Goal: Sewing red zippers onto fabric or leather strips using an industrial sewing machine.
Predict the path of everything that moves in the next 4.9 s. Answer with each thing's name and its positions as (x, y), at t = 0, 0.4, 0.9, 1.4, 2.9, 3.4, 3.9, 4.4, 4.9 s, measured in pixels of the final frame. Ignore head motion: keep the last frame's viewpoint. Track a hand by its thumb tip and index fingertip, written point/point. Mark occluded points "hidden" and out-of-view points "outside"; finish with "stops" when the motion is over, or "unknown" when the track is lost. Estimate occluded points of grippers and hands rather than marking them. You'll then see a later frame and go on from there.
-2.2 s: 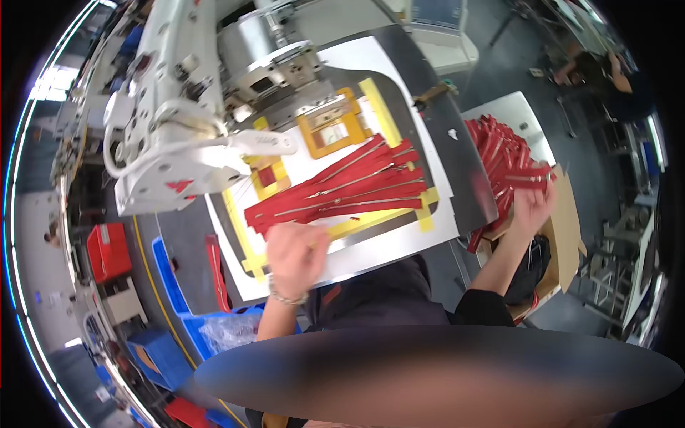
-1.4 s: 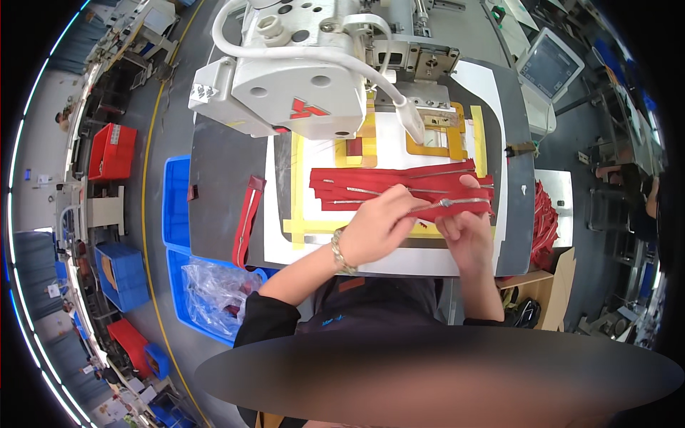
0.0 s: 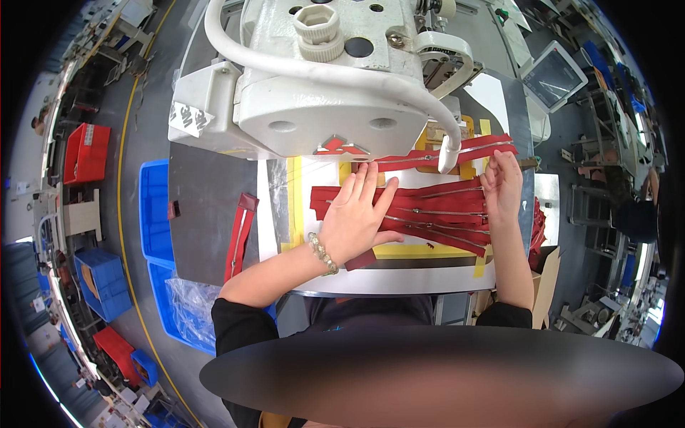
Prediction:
red zipper: (433, 157) (422, 166) (413, 168) (489, 158) (492, 160) hidden hidden hidden hidden
left hand: (401, 238)/(391, 179) (398, 238)/(388, 178) (392, 253)/(408, 234) (384, 246)/(386, 209) (386, 242)/(387, 206) (378, 255)/(384, 212) (383, 244)/(386, 205) (394, 238)/(395, 202) (388, 236)/(386, 204)
right hand: (498, 151)/(501, 161) (486, 162)/(494, 154) (404, 153)/(400, 127) (428, 181)/(409, 163) (424, 190)/(409, 169) (428, 197)/(420, 181) (428, 199)/(422, 186) (426, 188)/(416, 172) (428, 187)/(409, 171)

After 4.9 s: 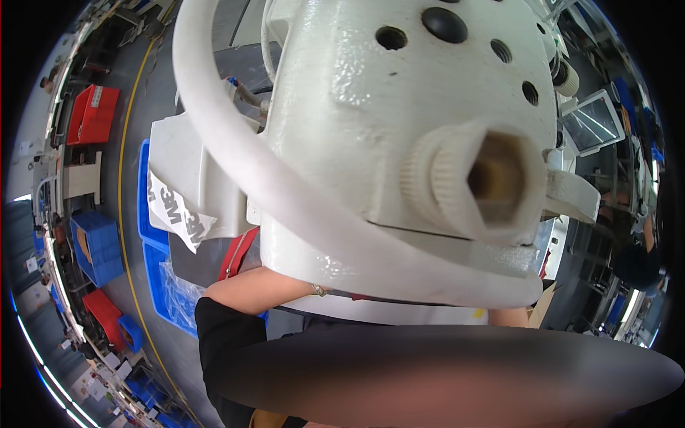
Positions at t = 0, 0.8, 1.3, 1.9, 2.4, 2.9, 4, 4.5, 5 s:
red zipper: hidden hidden hidden hidden (519, 216) (510, 213) (499, 212) hidden hidden

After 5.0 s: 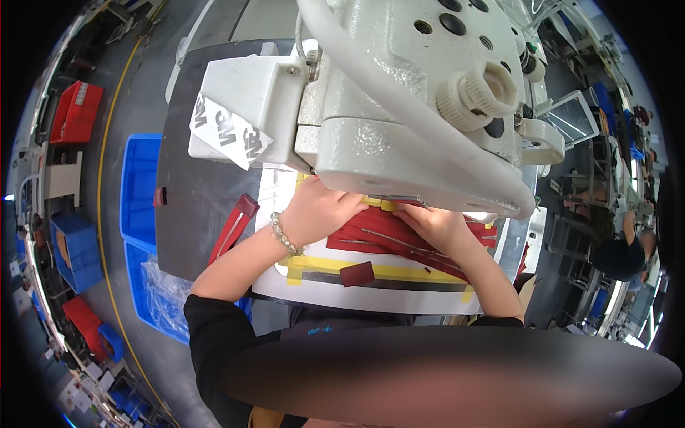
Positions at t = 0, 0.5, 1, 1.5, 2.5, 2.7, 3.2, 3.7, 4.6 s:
red zipper: hidden hidden hidden (473, 207) (442, 192) stops
left hand: (361, 205)/(357, 195) (351, 204)/(359, 191) (348, 201)/(358, 194) (358, 204)/(372, 190) (351, 199)/(354, 177) (352, 200)/(362, 180) (346, 199)/(362, 177) (349, 196)/(362, 177) (345, 192)/(365, 171)
right hand: (398, 214)/(397, 201) (398, 214)/(397, 200) (400, 214)/(399, 199) (391, 211)/(388, 190) (376, 205)/(383, 181) (380, 203)/(384, 182) (380, 207)/(383, 183) (381, 205)/(384, 183) (379, 199)/(381, 180)

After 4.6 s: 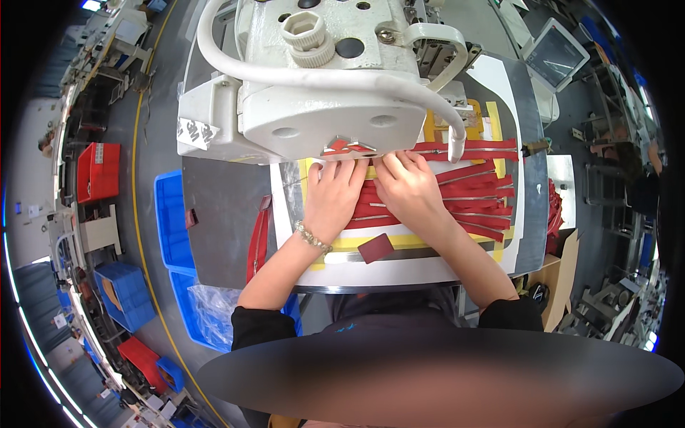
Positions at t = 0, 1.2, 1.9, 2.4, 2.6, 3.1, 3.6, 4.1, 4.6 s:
red zipper: (441, 151) (453, 133) (449, 138) (455, 149) (471, 150) (436, 155) (436, 153) (432, 153) (455, 154)
left hand: (351, 178)/(363, 153) (348, 163)/(346, 140) (350, 172)/(343, 150) (364, 182)/(352, 139) (366, 183)/(349, 138) (369, 182)/(340, 152) (369, 182)/(349, 157) (370, 182)/(356, 157) (370, 182)/(361, 156)
right hand: (383, 176)/(380, 158) (398, 163)/(392, 155) (398, 172)/(392, 163) (396, 183)/(399, 173) (400, 168)/(404, 153) (414, 147)/(421, 119) (406, 154)/(404, 152) (411, 146)/(403, 143) (382, 153)/(385, 144)

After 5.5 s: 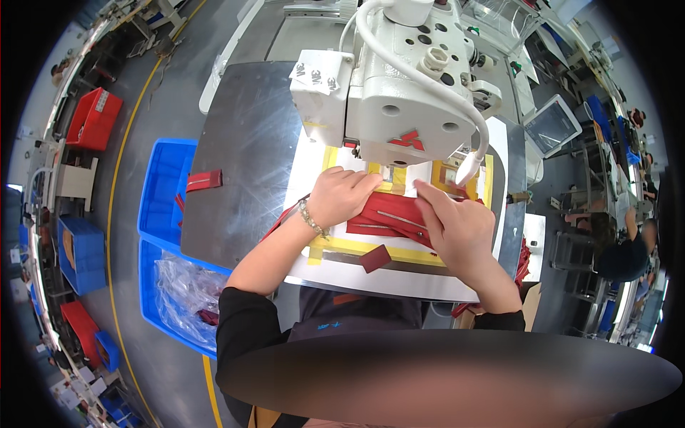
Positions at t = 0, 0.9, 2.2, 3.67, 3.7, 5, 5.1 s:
red zipper with leather end tab: (278, 223) (296, 267) (296, 236) (313, 240) stops
dark red leather patch: (375, 259) (375, 259) (375, 259) (372, 242) (377, 235) (384, 220) (384, 218)
left hand: (370, 184)/(376, 180) (302, 172)/(290, 169) (304, 177)/(304, 178) (363, 214)/(369, 202) (363, 217)/(371, 204) (367, 223)/(381, 216) (365, 222)/(380, 214)
right hand: (427, 204)/(425, 185) (295, 290)/(273, 266) (324, 327)/(298, 299) (387, 251)/(390, 240) (389, 239)/(393, 231) (393, 212)/(391, 216) (392, 212)/(391, 216)

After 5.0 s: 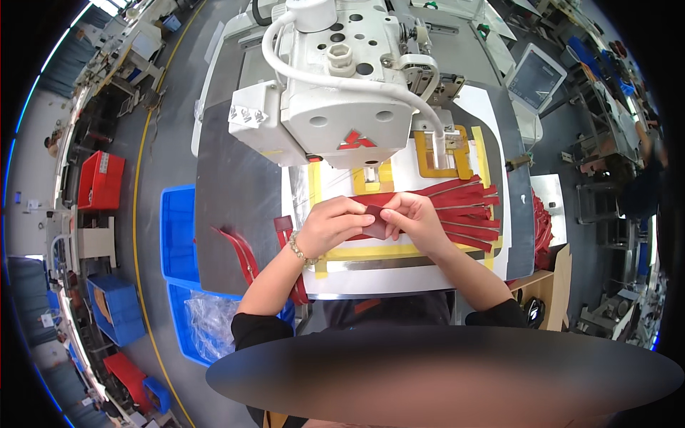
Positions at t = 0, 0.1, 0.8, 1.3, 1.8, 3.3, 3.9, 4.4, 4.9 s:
left hand: (361, 229)/(372, 219) (360, 229)/(370, 218) (357, 208)/(354, 209) (358, 216)/(364, 207) (363, 227)/(362, 221) (366, 215)/(353, 217) (367, 216)/(349, 223) (366, 217)/(353, 226) (369, 225)/(351, 234)

